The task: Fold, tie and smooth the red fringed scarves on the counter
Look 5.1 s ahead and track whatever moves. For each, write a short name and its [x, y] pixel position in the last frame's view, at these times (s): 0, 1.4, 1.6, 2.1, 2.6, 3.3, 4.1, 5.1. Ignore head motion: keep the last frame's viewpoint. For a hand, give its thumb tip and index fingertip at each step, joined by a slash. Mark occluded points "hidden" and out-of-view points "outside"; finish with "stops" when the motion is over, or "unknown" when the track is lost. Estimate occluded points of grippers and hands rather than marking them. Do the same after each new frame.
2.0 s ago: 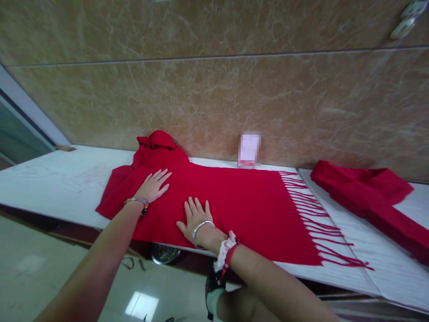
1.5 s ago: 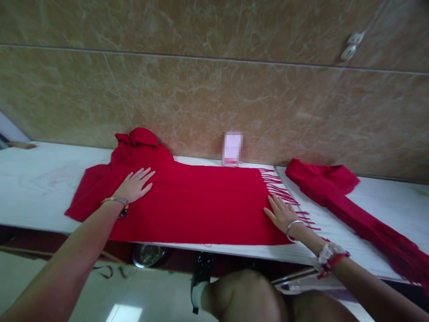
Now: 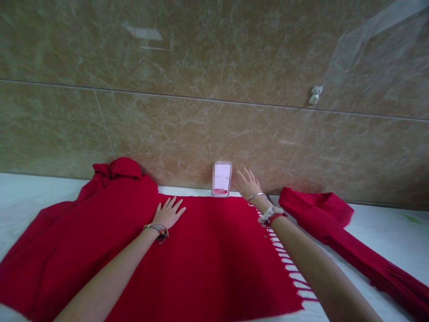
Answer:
red fringed scarf: [164, 246] [164, 246] [164, 246] [164, 246] [164, 246] [175, 238] [157, 287] [170, 297]
left hand: [184, 208]/[181, 200] [182, 208]/[181, 200] [183, 208]/[181, 200] [182, 208]/[180, 200] [182, 208]/[181, 199] [175, 199]/[175, 200] [118, 294]/[124, 296] [182, 252]/[184, 234]
right hand: [236, 185]/[237, 174] [234, 186]/[236, 176] [229, 203]/[232, 194] [242, 204]/[245, 198] [239, 206]/[239, 200] [247, 201]/[244, 199] [296, 269]/[288, 273] [267, 262]/[253, 244]

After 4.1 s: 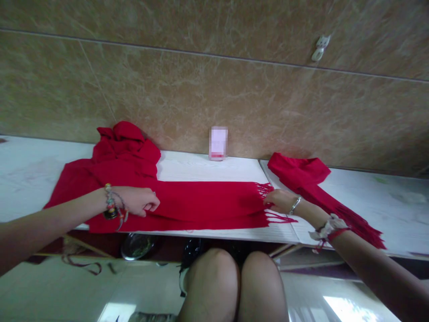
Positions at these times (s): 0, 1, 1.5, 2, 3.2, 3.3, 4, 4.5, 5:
red fringed scarf: [168, 202] [176, 209] [186, 192] [189, 183] [189, 179] [189, 180] stops
left hand: [142, 213]/[146, 214] [184, 194]/[185, 185] [200, 186]/[201, 175] [201, 177]/[202, 169] [196, 179]/[210, 179] [191, 177]/[203, 179] [188, 187]/[195, 191] [187, 194]/[193, 198] [186, 187]/[191, 190]
right hand: [269, 206]/[264, 209] [248, 201]/[239, 191] [239, 192]/[236, 182] [238, 183]/[236, 173] [241, 180]/[237, 182] [241, 181]/[238, 182] [241, 193]/[239, 195] [243, 199]/[240, 201] [247, 180]/[241, 183]

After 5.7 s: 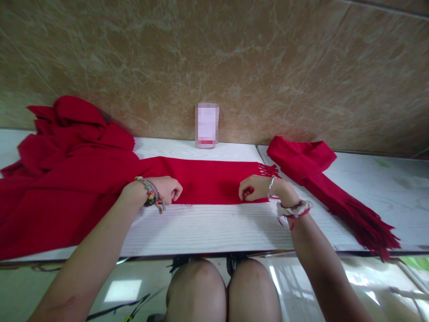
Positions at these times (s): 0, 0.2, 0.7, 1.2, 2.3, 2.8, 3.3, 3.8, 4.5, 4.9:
left hand: [165, 197]/[171, 204] [178, 199]/[179, 201] [213, 203]/[218, 186] [213, 200]/[219, 186] [200, 199]/[223, 196] [202, 196]/[227, 194] [207, 195]/[233, 196] [216, 197]/[231, 192] [200, 193]/[215, 195] [212, 204]/[224, 199]

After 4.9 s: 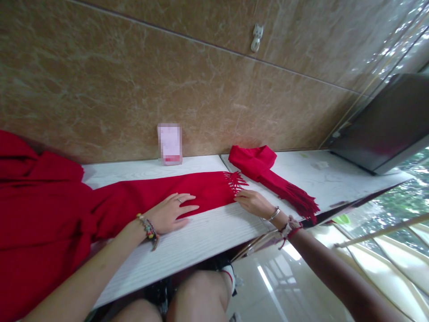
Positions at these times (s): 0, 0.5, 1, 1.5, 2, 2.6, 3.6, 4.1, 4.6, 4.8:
red fringed scarf: [135, 202] [138, 202] [145, 201] stops
left hand: [187, 218]/[198, 209] [206, 203]/[205, 194] [220, 197]/[211, 180] [221, 199]/[216, 180] [221, 200]/[221, 182] [222, 201]/[221, 185] [222, 201]/[226, 189] [220, 195]/[219, 182] [215, 191]/[214, 181] unknown
right hand: [238, 201]/[233, 203] [252, 191]/[248, 194] [228, 181]/[225, 181] [232, 179]/[227, 181] [235, 179]/[232, 183] [238, 177]/[232, 180] [218, 168]/[217, 170] [222, 171]/[218, 169] [228, 177]/[221, 176] [221, 178]/[215, 175]

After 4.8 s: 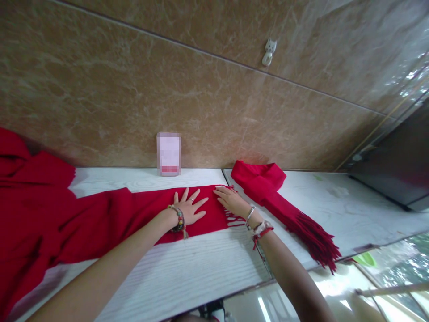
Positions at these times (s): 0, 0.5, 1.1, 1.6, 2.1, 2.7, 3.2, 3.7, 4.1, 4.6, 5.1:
right hand: [220, 197]/[213, 191] [224, 194]/[217, 187] [218, 194]/[216, 187] [222, 197]/[219, 190] [227, 197]/[227, 196] [230, 195]/[227, 196] [235, 197]/[229, 198] [229, 202]/[225, 205] [220, 206]/[212, 210] [226, 206]/[219, 211] [234, 208]/[230, 212]

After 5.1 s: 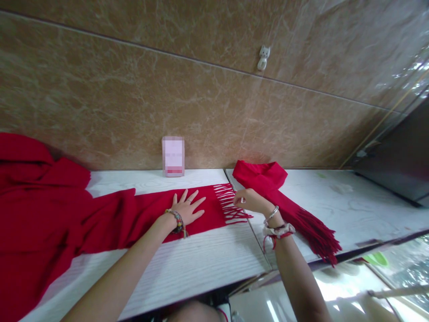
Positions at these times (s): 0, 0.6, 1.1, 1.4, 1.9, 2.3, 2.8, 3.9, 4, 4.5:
right hand: [236, 206]/[232, 209] [237, 210]/[234, 214] [252, 210]/[250, 215] [235, 208]/[231, 213] [245, 205]/[241, 209] [241, 217]/[237, 223] [214, 203]/[211, 189] [217, 200]/[214, 199] [217, 200]/[215, 200] [213, 200]/[209, 192]

